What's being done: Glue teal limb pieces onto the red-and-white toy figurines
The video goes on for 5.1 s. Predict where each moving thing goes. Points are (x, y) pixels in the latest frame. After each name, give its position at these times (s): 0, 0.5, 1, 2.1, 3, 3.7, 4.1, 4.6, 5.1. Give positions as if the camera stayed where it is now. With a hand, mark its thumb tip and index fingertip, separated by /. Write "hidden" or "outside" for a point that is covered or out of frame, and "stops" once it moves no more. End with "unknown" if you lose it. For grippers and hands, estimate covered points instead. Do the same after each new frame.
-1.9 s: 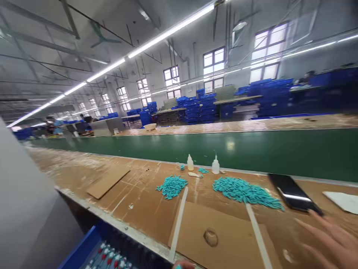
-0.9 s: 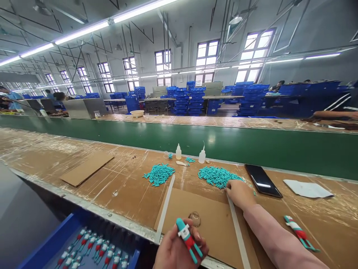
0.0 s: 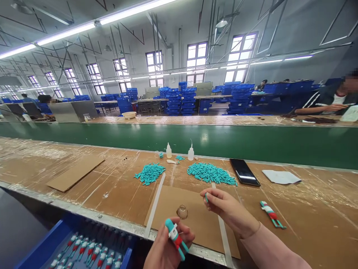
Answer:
red, white and teal toy figurine: (176, 238) (152, 236) (154, 240) (184, 247) hidden hidden hidden (154, 241) (153, 243)
small teal limb piece: (206, 199) (194, 200) hidden (185, 235) hidden hidden hidden hidden (161, 245)
left hand: (169, 226)/(178, 220) (148, 226)/(153, 219) (156, 239)/(154, 232) (184, 248)/(182, 235) unknown
right hand: (206, 194)/(200, 197) (193, 198)/(191, 200) (188, 202)/(183, 211) (186, 225)/(186, 236) (161, 181)/(160, 182) (161, 178)/(161, 179) (173, 179)/(174, 179) (189, 209)/(184, 212) (186, 203)/(183, 211)

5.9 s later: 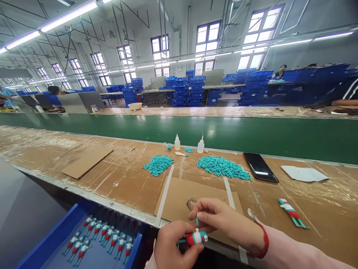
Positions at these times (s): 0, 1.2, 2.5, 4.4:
red, white and teal toy figurine: (195, 238) (151, 213) (137, 199) (137, 199)
red, white and teal toy figurine: (291, 211) hidden (183, 230) (194, 246)
small teal limb piece: hidden (159, 218) (144, 200) (144, 200)
small teal limb piece: (197, 221) (151, 204) (136, 192) (136, 192)
left hand: (198, 245)/(199, 236) (154, 210)/(153, 211) (181, 240)/(179, 217) (201, 254)/(196, 229)
right hand: (195, 217)/(194, 219) (260, 206)/(253, 198) (218, 195)/(216, 192) (205, 222)/(194, 215)

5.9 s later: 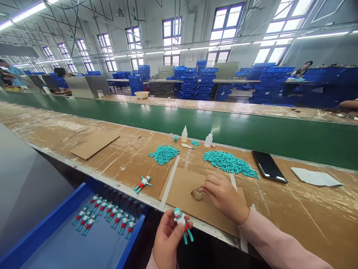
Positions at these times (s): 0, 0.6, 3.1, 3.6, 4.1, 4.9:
small teal limb piece: (201, 190) hidden hidden hidden hidden (192, 227)
small teal limb piece: hidden hidden hidden (189, 159) (205, 188) (206, 199)
right hand: (202, 185)/(203, 192) (205, 186)/(206, 195) (174, 155)/(177, 155) (190, 158)/(187, 158) (204, 183)/(205, 190) (203, 188)/(204, 195)

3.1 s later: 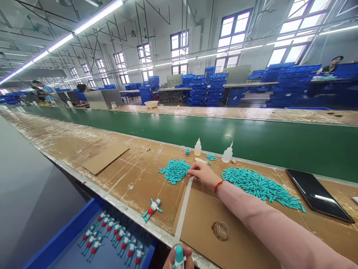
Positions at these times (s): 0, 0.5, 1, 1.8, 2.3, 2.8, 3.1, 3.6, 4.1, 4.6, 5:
small teal limb piece: hidden (209, 183) (232, 226) (239, 250) outside outside outside hidden hidden hidden hidden
right hand: (187, 172)/(191, 173) (211, 185)/(206, 181) (233, 222)/(232, 227) (231, 226)/(230, 233) (238, 253)/(242, 261) outside outside outside outside outside outside

